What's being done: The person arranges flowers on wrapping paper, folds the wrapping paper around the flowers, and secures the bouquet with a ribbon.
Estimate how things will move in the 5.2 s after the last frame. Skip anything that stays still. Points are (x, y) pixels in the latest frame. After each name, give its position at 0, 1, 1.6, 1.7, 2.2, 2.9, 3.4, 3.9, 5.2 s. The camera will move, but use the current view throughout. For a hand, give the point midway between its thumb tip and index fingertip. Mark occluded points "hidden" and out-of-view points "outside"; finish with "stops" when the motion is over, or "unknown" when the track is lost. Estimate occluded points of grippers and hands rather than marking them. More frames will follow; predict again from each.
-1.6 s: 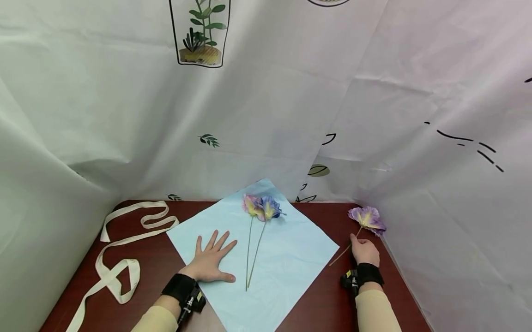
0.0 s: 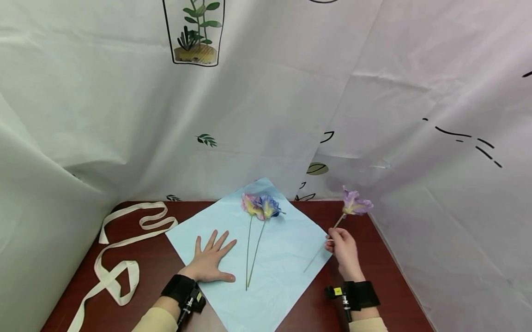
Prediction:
purple artificial flower: (352, 207) (257, 197) (258, 195) (259, 197) (254, 202) (254, 201) (254, 201) (254, 201) (262, 205)
right hand: (333, 233) (255, 231) (257, 228) (258, 229) (257, 234) (258, 245) (257, 244) (256, 245) (283, 302)

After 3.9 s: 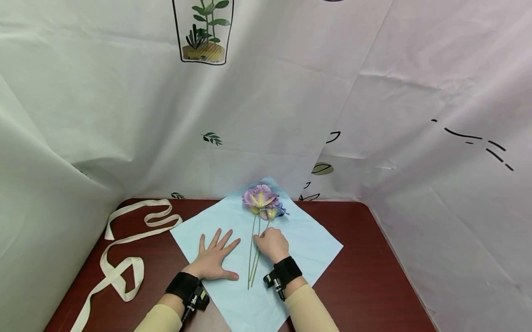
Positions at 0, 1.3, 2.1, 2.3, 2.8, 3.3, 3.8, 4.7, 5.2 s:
purple artificial flower: (259, 200) (274, 206) stops
right hand: (260, 244) (287, 302) (289, 302) unknown

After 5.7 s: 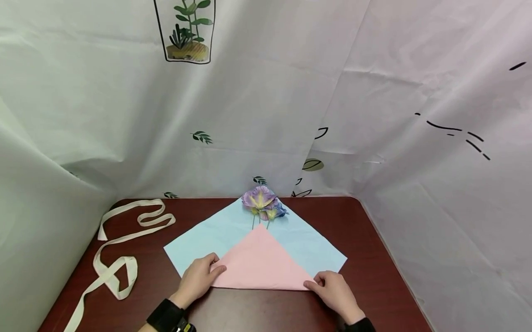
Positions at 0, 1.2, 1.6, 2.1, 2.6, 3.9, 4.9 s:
left hand: (223, 271) (251, 303) (250, 303) (250, 305) (251, 303) (227, 300) (200, 295)
right hand: (312, 292) (311, 284) (245, 304) (244, 310) (253, 309) (291, 302) unknown

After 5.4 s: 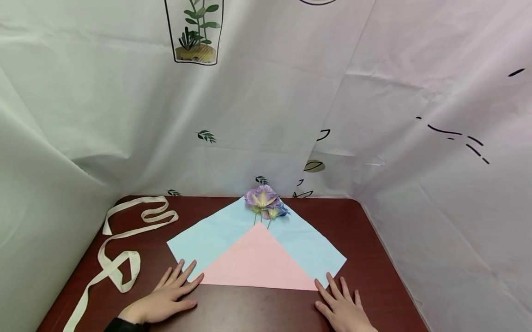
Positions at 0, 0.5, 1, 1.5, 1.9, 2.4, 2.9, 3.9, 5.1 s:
blue and pink wrapping paper: (258, 249) (257, 247) (257, 248) (255, 251) (256, 251) (256, 250) (256, 249) (270, 249) (271, 249)
left hand: (198, 290) (202, 290) (205, 288) (209, 306) (219, 294) (219, 290) (217, 286) (233, 289) (253, 295)

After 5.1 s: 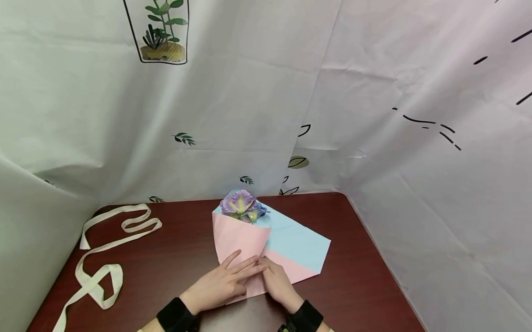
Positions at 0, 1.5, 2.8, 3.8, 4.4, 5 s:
left hand: (241, 297) (245, 288) (251, 282) (253, 272) stops
right hand: (258, 261) (257, 272) (258, 281) (261, 273) (268, 272) (268, 271)

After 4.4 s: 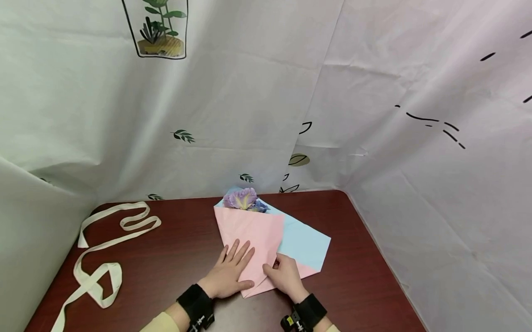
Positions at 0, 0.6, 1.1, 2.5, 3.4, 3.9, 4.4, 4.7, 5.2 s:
left hand: (255, 270) (258, 270) (259, 273) (238, 236) (228, 230) (244, 264) (254, 281) stops
right hand: (269, 271) (269, 270) (273, 252) (237, 295) (237, 297) (243, 293) (253, 288) (268, 282) (280, 273)

